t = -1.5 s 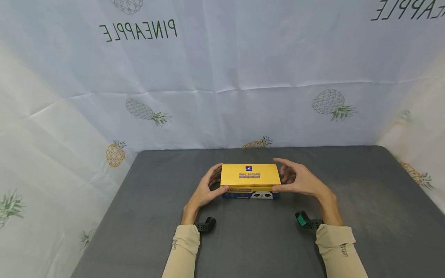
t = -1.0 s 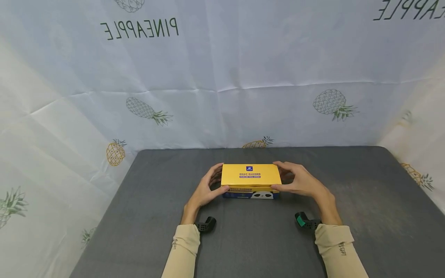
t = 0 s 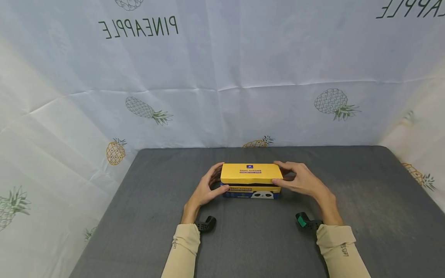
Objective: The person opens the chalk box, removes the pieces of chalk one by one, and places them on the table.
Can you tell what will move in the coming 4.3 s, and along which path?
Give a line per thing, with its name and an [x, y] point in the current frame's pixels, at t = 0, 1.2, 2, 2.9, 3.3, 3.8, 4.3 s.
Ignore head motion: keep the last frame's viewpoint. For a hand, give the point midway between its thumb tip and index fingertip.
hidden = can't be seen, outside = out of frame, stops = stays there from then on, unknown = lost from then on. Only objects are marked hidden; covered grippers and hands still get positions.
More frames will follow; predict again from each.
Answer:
left hand: [226, 176] [226, 178] [228, 173] [229, 173] [228, 172] [237, 166] [243, 168]

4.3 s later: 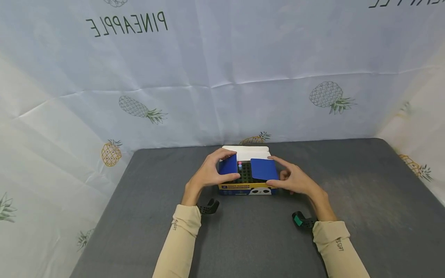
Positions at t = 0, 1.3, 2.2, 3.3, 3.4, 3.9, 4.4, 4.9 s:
left hand: [239, 165] [210, 175] [224, 172] stops
right hand: [269, 171] [269, 170] [269, 170] [271, 167] [270, 164] [255, 163] [259, 161] [269, 159]

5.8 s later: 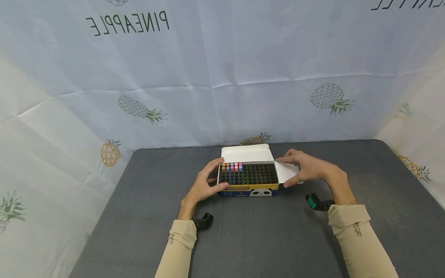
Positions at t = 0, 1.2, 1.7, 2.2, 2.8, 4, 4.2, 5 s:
blue chalk stick: [241, 169] [241, 169] [241, 169] [241, 169] [240, 169] [243, 164] [247, 168] [281, 196]
right hand: [281, 175] [280, 167] [261, 166] [240, 169] [241, 171] [244, 162] [248, 166] [285, 195]

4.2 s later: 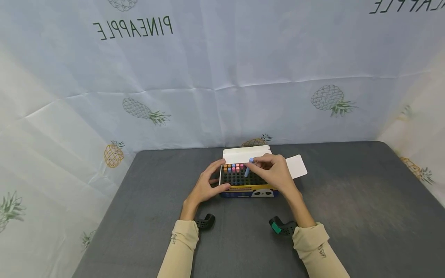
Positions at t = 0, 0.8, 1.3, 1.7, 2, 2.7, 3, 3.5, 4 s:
blue chalk stick: [248, 168] [282, 196] [307, 208] [307, 205] stops
right hand: [249, 167] [286, 195] [308, 205] [306, 198] [305, 198] [305, 198] [305, 197] [312, 183] [304, 161]

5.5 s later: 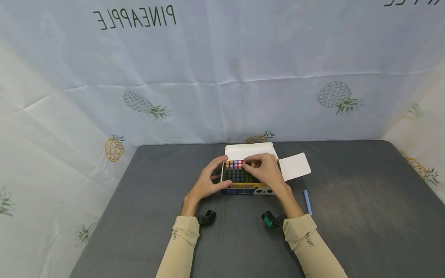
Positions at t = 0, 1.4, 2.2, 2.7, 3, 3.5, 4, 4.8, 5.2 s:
pink chalk stick: [244, 163] [244, 160] [244, 160] [246, 163] [246, 168] [249, 181] [257, 192] [289, 203] [310, 204]
right hand: [243, 165] [243, 160] [243, 158] [245, 161] [247, 168] [251, 181] [258, 192] [291, 201] [311, 201]

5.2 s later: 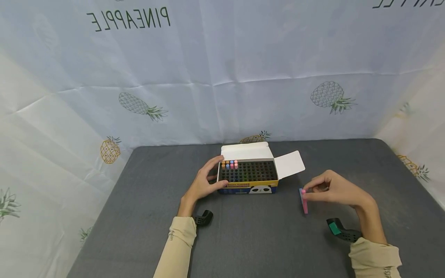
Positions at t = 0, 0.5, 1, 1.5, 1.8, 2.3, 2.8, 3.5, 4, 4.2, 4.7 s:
pink chalk stick: [305, 202] [314, 202] stops
right hand: [306, 199] [313, 196] [312, 193] [312, 192] [311, 193] [311, 193] [312, 186] [317, 169] [309, 162] [295, 160] [266, 162]

